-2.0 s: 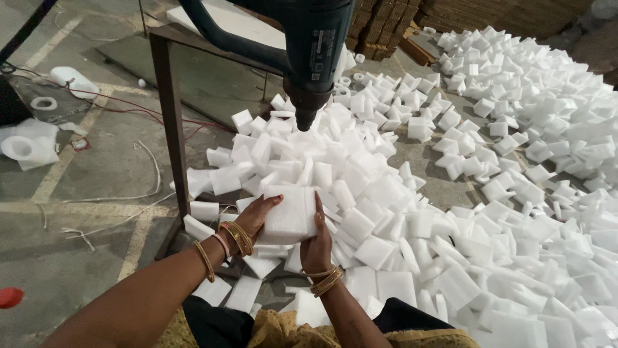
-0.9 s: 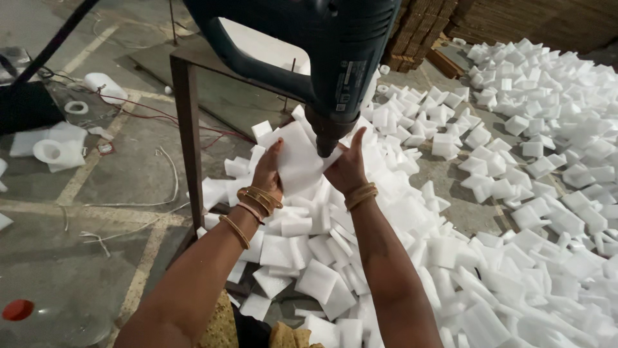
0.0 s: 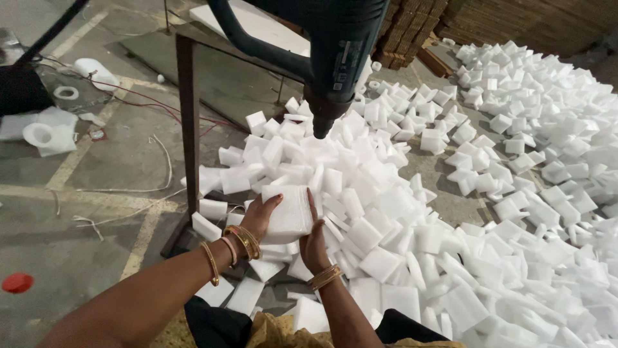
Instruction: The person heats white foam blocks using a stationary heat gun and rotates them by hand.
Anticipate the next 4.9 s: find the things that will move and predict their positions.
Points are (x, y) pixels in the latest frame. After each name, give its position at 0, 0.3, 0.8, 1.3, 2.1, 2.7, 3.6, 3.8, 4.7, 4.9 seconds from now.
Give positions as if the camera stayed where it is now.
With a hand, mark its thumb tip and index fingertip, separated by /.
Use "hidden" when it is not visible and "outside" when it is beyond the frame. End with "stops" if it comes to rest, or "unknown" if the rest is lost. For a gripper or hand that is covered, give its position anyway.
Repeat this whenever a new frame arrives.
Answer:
white foam corner block: (287, 213) (276, 222) (266, 206) (266, 218) (305, 177) (290, 209) (277, 231) (274, 236) hidden hidden
left hand: (279, 196)/(282, 193) (269, 204)/(273, 204) (254, 189)/(257, 186) (252, 184)/(241, 185) (289, 147)/(286, 146) (277, 177)/(287, 186) (269, 191)/(267, 189) (267, 187)/(264, 184) (269, 244)/(264, 227) (274, 248)/(272, 230)
right hand: (325, 218)/(307, 192) (310, 232)/(297, 201) (310, 224)/(294, 200) (280, 242)/(280, 223) (321, 177)/(324, 167) (293, 204)/(296, 194) (291, 219)/(285, 212) (293, 224)/(286, 220) (487, 263)/(498, 256) (447, 310)/(453, 299)

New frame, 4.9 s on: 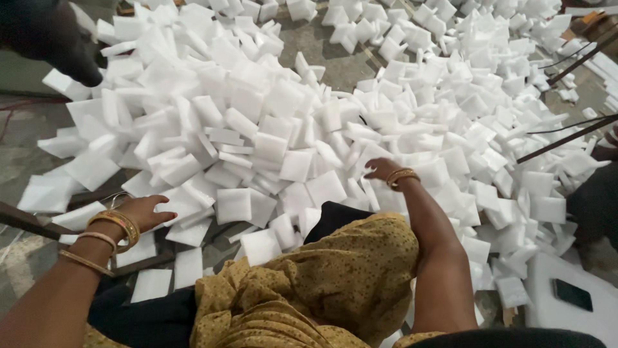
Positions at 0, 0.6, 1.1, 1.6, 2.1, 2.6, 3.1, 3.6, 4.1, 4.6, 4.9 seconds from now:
white L-shaped foam block: hidden hidden hidden hidden hidden hidden (393, 175) (393, 187) (254, 182) (136, 265) (119, 257)
left hand: (174, 217)/(165, 200) (179, 219)/(171, 203) (189, 219)/(184, 201) (181, 218)/(177, 201) (172, 214)/(165, 199) (186, 220)/(182, 203) (178, 232)/(177, 212) (181, 226)/(182, 206) (173, 186)/(172, 186) (138, 205)/(155, 185) (109, 206)/(125, 192)
right hand: (363, 176)/(365, 164) (353, 183)/(361, 171) (373, 147)/(380, 139) (358, 174)/(358, 172) (442, 178)/(443, 181) (388, 158)/(396, 154) (406, 169)/(413, 173) (397, 190)/(408, 193) (275, 186)/(270, 175) (160, 247)/(148, 246) (152, 262)/(151, 257)

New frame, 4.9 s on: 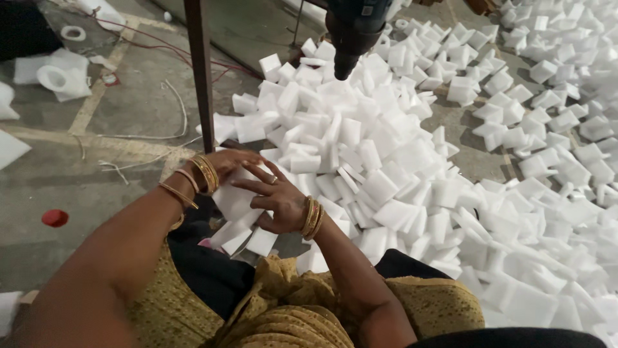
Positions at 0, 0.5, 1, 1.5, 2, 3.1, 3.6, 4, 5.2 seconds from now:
white L-shaped foam block: (237, 198) (233, 148) (261, 150) (272, 161) (272, 162) (280, 167) (283, 157) (288, 123) (277, 150)
flat white foam square: hidden (281, 169) (286, 140) (301, 149) (297, 157) (301, 162) (308, 146) (317, 112) (298, 146)
left hand: (248, 160)/(260, 156) (227, 134)/(227, 128) (249, 141)/(247, 112) (273, 142)/(269, 126) (271, 143)/(263, 129) (282, 136)/(276, 142) (285, 122)/(282, 135) (283, 86)/(289, 88) (279, 117)/(275, 116)
right hand: (262, 215)/(264, 211) (304, 164)/(304, 150) (291, 167)/(295, 151) (300, 159)/(300, 147) (304, 158)/(302, 139) (309, 161)/(305, 141) (322, 146)/(312, 124) (322, 127)/(324, 95) (305, 144)/(305, 121)

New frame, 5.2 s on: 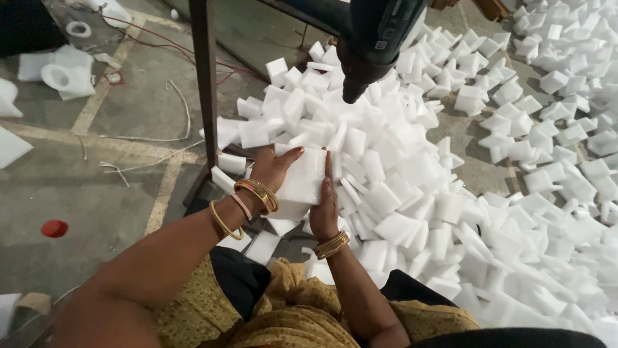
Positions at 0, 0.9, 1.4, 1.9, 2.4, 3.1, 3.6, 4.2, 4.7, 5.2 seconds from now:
white L-shaped foam block: (297, 180) (287, 157) (303, 176) (338, 143) (321, 166) (298, 189) (290, 198) (286, 192) (283, 206) (460, 115)
left hand: (302, 148)/(296, 144) (250, 126)/(255, 136) (297, 143)/(291, 133) (319, 98)/(315, 94) (305, 123)/(316, 125) (286, 147)/(282, 134) (285, 145)/(289, 139) (289, 155)/(299, 170) (290, 178)/(297, 169) (287, 187)/(279, 172)
right hand: (327, 177)/(327, 152) (293, 197)/(303, 178) (320, 184)/(325, 166) (359, 145)/(367, 133) (334, 162)/(343, 150) (312, 178)/(309, 168) (306, 189)/(303, 177) (274, 236)/(278, 215) (307, 195)/(310, 187) (514, 183)/(504, 164)

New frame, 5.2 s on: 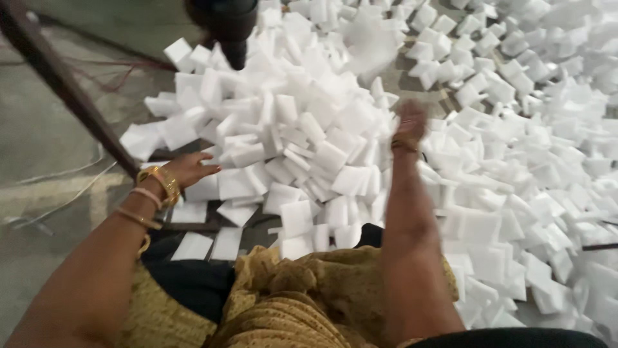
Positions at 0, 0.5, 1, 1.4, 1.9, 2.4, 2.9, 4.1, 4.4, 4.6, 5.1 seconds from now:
white L-shaped foam block: hidden hidden hidden hidden (438, 249) (499, 264) (333, 180) (233, 169) (244, 175) (247, 171) (251, 168)
flat white foam square: hidden hidden hidden hidden hidden hidden hidden (285, 186) (277, 167) (276, 160) (276, 159)
left hand: (219, 169)/(209, 157) (234, 181)/(224, 168) (231, 187)/(222, 174) (222, 189)/(214, 176) (235, 184)/(228, 173) (257, 180)/(250, 170) (337, 155)/(344, 163) (232, 154)/(230, 151) (245, 157)/(248, 153) (244, 149)/(246, 142) (243, 146)/(243, 145)
right hand: (432, 101)/(421, 86) (415, 190)/(411, 182) (380, 230)/(391, 212) (384, 238)/(392, 230) (454, 259)/(455, 260) (508, 277)/(515, 276) (352, 169)/(350, 149) (299, 177)/(288, 164) (283, 160)/(274, 145) stops

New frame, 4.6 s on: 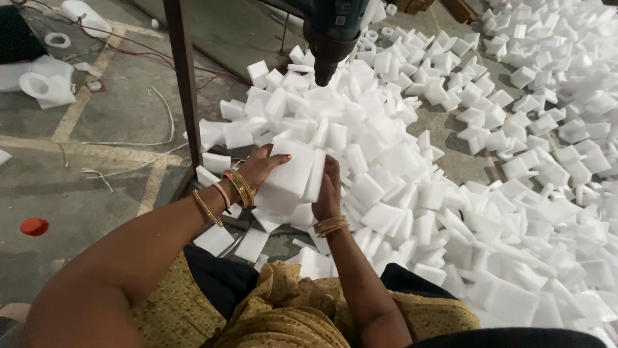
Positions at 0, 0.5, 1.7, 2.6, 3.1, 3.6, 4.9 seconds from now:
white L-shaped foam block: (287, 178) (290, 177) (292, 146) (296, 140) (290, 166) (280, 155) (309, 133)
flat white foam square: (315, 175) (315, 174) (322, 138) (327, 127) (312, 159) (302, 148) hidden
left hand: (290, 157)/(292, 152) (288, 155)/(288, 155) (284, 123)/(282, 104) (284, 119)/(279, 99) (282, 147)/(277, 126) (269, 128)/(262, 114) (289, 103)/(290, 94)
right hand: (320, 170)/(318, 155) (322, 171)/(314, 157) (361, 140)/(321, 121) (361, 132)/(324, 115) (323, 170)/(318, 140) (329, 167)/(318, 141) (324, 139)/(329, 129)

